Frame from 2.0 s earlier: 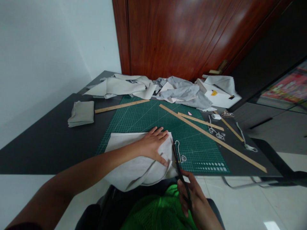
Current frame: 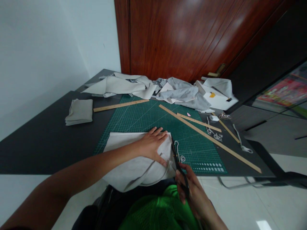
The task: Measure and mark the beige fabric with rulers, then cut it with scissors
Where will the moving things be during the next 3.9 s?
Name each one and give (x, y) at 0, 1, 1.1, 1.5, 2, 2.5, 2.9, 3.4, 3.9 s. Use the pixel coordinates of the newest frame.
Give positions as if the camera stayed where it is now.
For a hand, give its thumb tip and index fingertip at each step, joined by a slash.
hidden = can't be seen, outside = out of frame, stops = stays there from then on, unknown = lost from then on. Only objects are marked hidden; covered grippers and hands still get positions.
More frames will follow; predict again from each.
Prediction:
beige fabric piece: hidden (138, 163) (138, 162) hidden hidden hidden (139, 162) (131, 157) (128, 152)
black scissors: (178, 168) (178, 166) (178, 166) (178, 164) (178, 163) (178, 164) (188, 163) (185, 168) (160, 177)
right hand: (176, 170)/(177, 166) (178, 168)/(177, 166) (177, 167)/(177, 165) (177, 166)/(177, 163) (176, 166)/(176, 163) (176, 166)/(176, 162) (191, 168)/(190, 165) (190, 179)/(186, 170) (165, 191)/(161, 182)

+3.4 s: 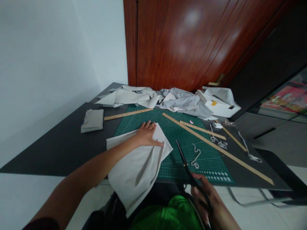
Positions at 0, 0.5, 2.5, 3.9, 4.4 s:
beige fabric piece: (137, 162) (134, 158) (137, 139) stops
black scissors: (189, 174) (165, 183) hidden (182, 196) (187, 196)
left hand: (163, 146)/(157, 125) (152, 132)/(153, 125) (166, 152)/(169, 152) (167, 166)/(176, 153) (168, 165)/(173, 161)
right hand: (194, 185)/(190, 177) (170, 196)/(166, 188) unknown

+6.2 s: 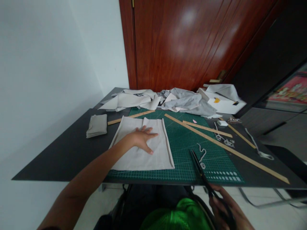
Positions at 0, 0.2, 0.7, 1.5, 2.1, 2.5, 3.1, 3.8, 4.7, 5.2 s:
beige fabric piece: (142, 144) (144, 144) (150, 146) (153, 146) (153, 156) (152, 161) (151, 161) (149, 159) (146, 157) (141, 159)
black scissors: (205, 182) (214, 177) (207, 179) (213, 159) (216, 143) (217, 142) (219, 143) (222, 146) stops
short wooden ruler: (207, 128) (207, 128) (207, 128) (207, 128) (207, 128) (207, 128) (207, 128) (208, 129) (198, 127) (177, 148)
left hand: (151, 156)/(157, 135) (155, 156)/(159, 135) (165, 156)/(163, 134) (155, 153)/(154, 131) (160, 158)/(163, 137) (166, 163)/(156, 136) (163, 161)/(164, 138) (159, 167)/(163, 138) (179, 188)/(169, 149) (163, 193)/(158, 187)
right hand: (216, 192)/(210, 186) (219, 184)/(216, 181) (213, 187)/(209, 181) (215, 170)/(215, 164) (222, 153)/(217, 146) (226, 152)/(221, 147) (226, 151)/(221, 148) (201, 128)/(200, 128) (183, 129)/(176, 123) (165, 148)/(161, 141)

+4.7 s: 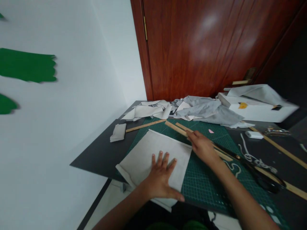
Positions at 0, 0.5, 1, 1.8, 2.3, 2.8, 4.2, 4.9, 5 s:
beige fabric piece: (154, 164) (150, 166) (168, 185) (171, 182) (176, 181) (174, 176) stops
short wooden ruler: (201, 139) (180, 158) (170, 163) (167, 163) (179, 161) (173, 155) stops
left hand: (182, 203)/(176, 159) (165, 204)/(160, 196) outside/(195, 220) (163, 167)/(165, 161) (169, 160)/(172, 159) (168, 159)/(169, 153) (173, 163)/(169, 152) stops
right hand: (192, 140)/(185, 132) (171, 157)/(168, 150) (166, 164)/(166, 165) (179, 150)/(177, 152) (186, 155)/(189, 156) (181, 157)/(182, 159) (201, 161)/(204, 159) (204, 158)/(204, 158) (205, 158)/(204, 157)

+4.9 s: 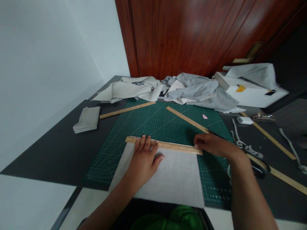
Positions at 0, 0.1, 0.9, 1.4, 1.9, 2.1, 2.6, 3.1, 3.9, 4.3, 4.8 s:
left hand: (162, 156)/(158, 144) (162, 156)/(157, 145) (160, 155)/(158, 142) (161, 161)/(166, 147) (164, 163)/(166, 146) (165, 164)/(166, 146) (167, 166)/(166, 146) (169, 165)/(161, 145) (164, 157)/(151, 142) (165, 160)/(150, 142) (166, 161)/(151, 141)
right hand: (196, 148)/(197, 148) (197, 148)/(196, 147) (192, 145)/(195, 146) (185, 143)/(190, 145) (189, 147)/(189, 145) (190, 149)/(189, 145) (190, 149)/(189, 146) (189, 151)/(192, 151) stops

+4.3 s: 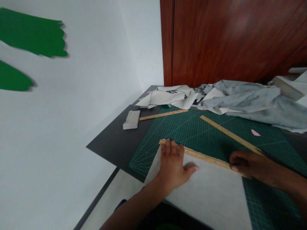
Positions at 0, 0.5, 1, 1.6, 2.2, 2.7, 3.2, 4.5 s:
short wooden ruler: (200, 156) (200, 155) (198, 154) (197, 154) (196, 153) (195, 153) (194, 152) (199, 157)
left hand: (198, 169)/(182, 147) (199, 171)/(183, 146) (196, 170)/(183, 145) (193, 167)/(186, 150) (191, 165)/(186, 149) (191, 165)/(185, 149) (191, 164)/(185, 149) (199, 172)/(188, 152)
right hand: (229, 167)/(233, 170) (229, 167)/(233, 169) (231, 168)/(233, 168) (232, 167)/(233, 168) (236, 170)/(236, 167) (243, 175)/(243, 171) (245, 176)/(243, 170) (225, 168)/(234, 172)

